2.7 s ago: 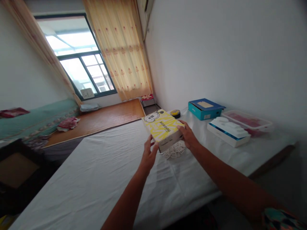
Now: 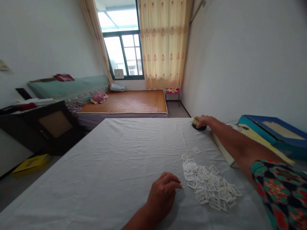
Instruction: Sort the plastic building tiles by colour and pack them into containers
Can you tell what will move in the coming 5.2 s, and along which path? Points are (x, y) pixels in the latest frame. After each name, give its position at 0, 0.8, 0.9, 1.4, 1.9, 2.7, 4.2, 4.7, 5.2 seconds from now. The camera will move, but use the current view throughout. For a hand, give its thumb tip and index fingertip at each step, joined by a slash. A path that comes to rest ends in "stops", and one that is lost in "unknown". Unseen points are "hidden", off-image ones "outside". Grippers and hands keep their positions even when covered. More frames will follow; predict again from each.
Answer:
round black tin base: hidden (177, 140) (177, 140) (177, 140) (177, 140) (164, 162) (176, 168) (179, 174) (179, 172)
round yellow tin lid: hidden (177, 134) (177, 134) (177, 134) (177, 134) (166, 157) (247, 173) stops
bunch of white plastic tiles: (210, 185) (210, 185) (210, 185) (210, 185) (210, 185) (210, 185) (210, 187) (221, 217) (221, 217)
left hand: (172, 189)/(184, 191) (174, 188)/(185, 193) (173, 187)/(182, 191) (175, 190)/(184, 194) (173, 171)/(181, 166) (170, 171)/(158, 149) (178, 185)/(168, 155) (182, 191)/(172, 156) (181, 189)/(170, 155)

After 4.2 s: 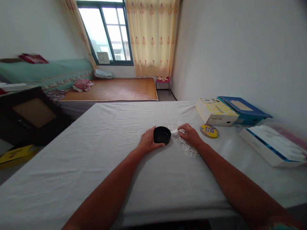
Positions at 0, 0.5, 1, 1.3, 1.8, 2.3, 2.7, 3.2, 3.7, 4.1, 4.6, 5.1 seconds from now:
bunch of white plastic tiles: (185, 142) (187, 148) (187, 148) (191, 143) (189, 142) (186, 143) (183, 140) (185, 142) (193, 148) (193, 148) (193, 148) (189, 143)
right hand: (180, 133)/(178, 130) (163, 134)/(160, 130) (187, 151)/(178, 132) (183, 143)/(177, 136) (185, 134)/(183, 133) (174, 126)/(171, 122) (171, 138)/(168, 131) (178, 133)/(175, 131) (171, 131)/(169, 132) (196, 152)/(188, 134) (183, 143)/(179, 133) (182, 142)/(177, 135)

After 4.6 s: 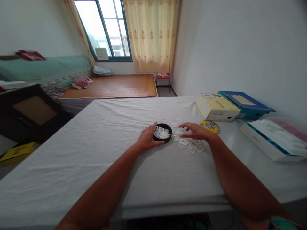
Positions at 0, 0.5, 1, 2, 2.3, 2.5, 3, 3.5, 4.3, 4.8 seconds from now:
bunch of white plastic tiles: (189, 141) (187, 138) (187, 140) (189, 143) (189, 143) (188, 139) (188, 138) (166, 134) stops
right hand: (182, 138)/(178, 128) (181, 137)/(176, 131) (181, 131)/(181, 128) (181, 145)/(174, 128) (180, 148)/(173, 135) (179, 140)/(177, 134) (180, 131)/(181, 128) (181, 116)/(179, 115) (190, 134)/(186, 130) (193, 150)/(185, 138)

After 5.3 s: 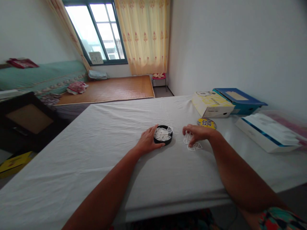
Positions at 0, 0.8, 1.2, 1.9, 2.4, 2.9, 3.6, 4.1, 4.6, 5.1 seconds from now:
right hand: (190, 147)/(185, 136) (187, 142)/(187, 136) (170, 130)/(173, 126) (188, 139)/(188, 132) (183, 136)/(181, 130) (189, 138)/(189, 132) (182, 140)/(181, 132) (170, 127)/(171, 124) (184, 143)/(182, 137) (195, 147)/(192, 142)

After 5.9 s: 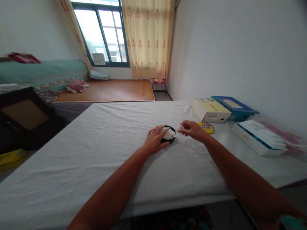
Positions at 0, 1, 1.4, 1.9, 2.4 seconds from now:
round black tin base: (167, 135) (167, 134) (168, 135) (165, 138) (211, 128)
round yellow tin lid: (206, 128) (206, 128) (199, 125) (165, 134) (211, 125)
left hand: (168, 144)/(169, 130) (166, 144)/(161, 126) (167, 145)/(161, 126) (165, 144)/(160, 125) (161, 140)/(163, 127)
right hand: (177, 132)/(182, 131) (181, 126)/(181, 120) (193, 127)/(198, 121) (165, 141)/(162, 129) (204, 129)/(207, 121)

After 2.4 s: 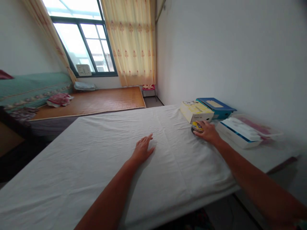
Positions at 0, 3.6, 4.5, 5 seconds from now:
round black tin base: (197, 130) (208, 126) (214, 130) (215, 131)
round yellow tin lid: (198, 127) (208, 122) (216, 125) (216, 126)
left hand: (153, 149)/(153, 135) (173, 175)/(174, 172) (175, 161)/(176, 162) (208, 143)/(203, 129)
right hand: (192, 132)/(194, 123) (161, 164)/(151, 165) (214, 126)/(211, 120) (240, 138)/(256, 132)

